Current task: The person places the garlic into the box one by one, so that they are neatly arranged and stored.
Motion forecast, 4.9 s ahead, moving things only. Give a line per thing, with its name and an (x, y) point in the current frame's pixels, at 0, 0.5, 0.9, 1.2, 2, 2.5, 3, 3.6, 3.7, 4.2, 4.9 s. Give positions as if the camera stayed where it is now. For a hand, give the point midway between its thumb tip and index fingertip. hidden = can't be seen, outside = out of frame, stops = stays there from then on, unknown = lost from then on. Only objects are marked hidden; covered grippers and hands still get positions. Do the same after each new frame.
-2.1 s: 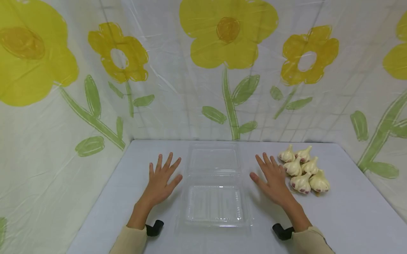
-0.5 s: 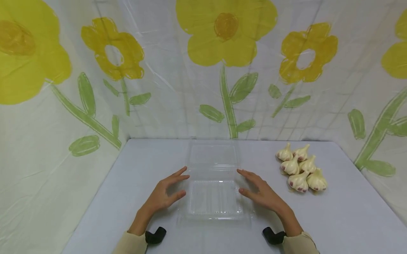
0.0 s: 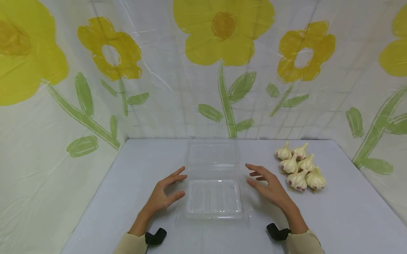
white garlic bulb: (315, 180) (315, 180) (315, 179) (315, 179) (315, 178) (315, 178) (316, 179) (315, 178) (315, 178) (316, 177) (318, 169)
right hand: (244, 172) (266, 164) (288, 160) (303, 160) (314, 171) (313, 173) (314, 176) (314, 176) (315, 177) (316, 176) (318, 167)

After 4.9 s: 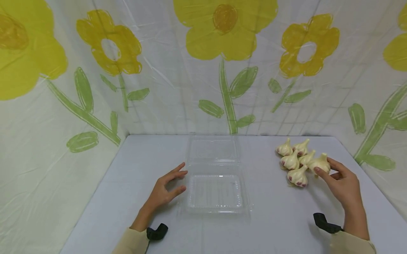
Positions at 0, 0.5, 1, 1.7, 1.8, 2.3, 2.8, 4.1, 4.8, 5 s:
white garlic bulb: (319, 165) (313, 160) (289, 160) (267, 163) (266, 163) (252, 168) (240, 173) (216, 179) (202, 175) (199, 176)
right hand: (320, 164) (313, 159) (289, 159) (267, 163) (266, 163) (251, 167) (239, 173) (213, 180) (197, 175) (194, 176)

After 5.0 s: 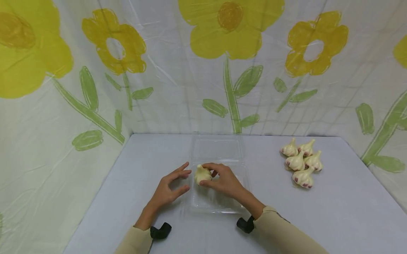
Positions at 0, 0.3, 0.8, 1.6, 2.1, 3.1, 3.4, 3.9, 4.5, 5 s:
right hand: (198, 175) (196, 178) (196, 179) (199, 178) (199, 177) (214, 169) (228, 167) (240, 166) (262, 162) (287, 158)

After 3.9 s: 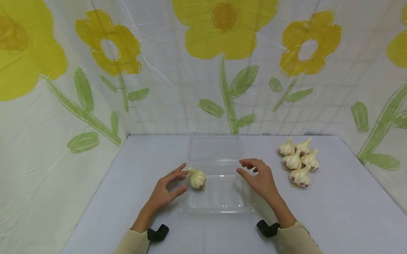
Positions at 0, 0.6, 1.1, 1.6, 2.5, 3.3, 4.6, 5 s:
white garlic bulb: (300, 177) (300, 177) (300, 177) (300, 177) (300, 177) (298, 177) (292, 174) (284, 171)
right hand: (237, 166) (258, 161) (284, 157) (295, 158) (299, 171) (295, 179) (292, 176) (284, 173)

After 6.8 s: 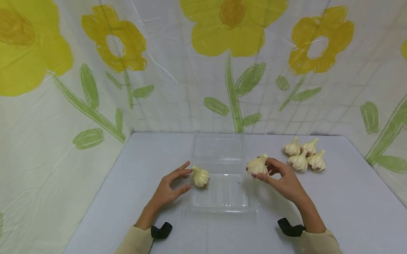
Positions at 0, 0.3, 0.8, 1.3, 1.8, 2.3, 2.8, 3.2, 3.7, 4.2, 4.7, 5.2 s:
white garlic bulb: (257, 167) (251, 169) (239, 174) (228, 181) (216, 187) (207, 191) (203, 195) stops
right hand: (257, 170) (250, 171) (237, 176) (226, 183) (214, 189) (204, 192) (198, 195) (197, 197) (196, 197) (196, 196) (200, 196) (210, 193)

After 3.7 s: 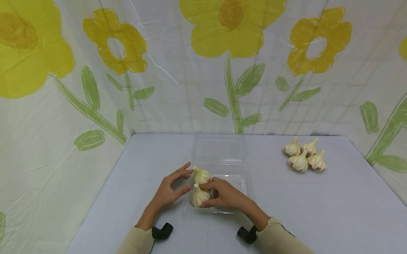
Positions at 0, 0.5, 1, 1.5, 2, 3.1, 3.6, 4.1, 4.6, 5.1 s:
right hand: (196, 197) (197, 197) (200, 196) (210, 193) (213, 192) (229, 178) (243, 168) (256, 157) (273, 152) (290, 153)

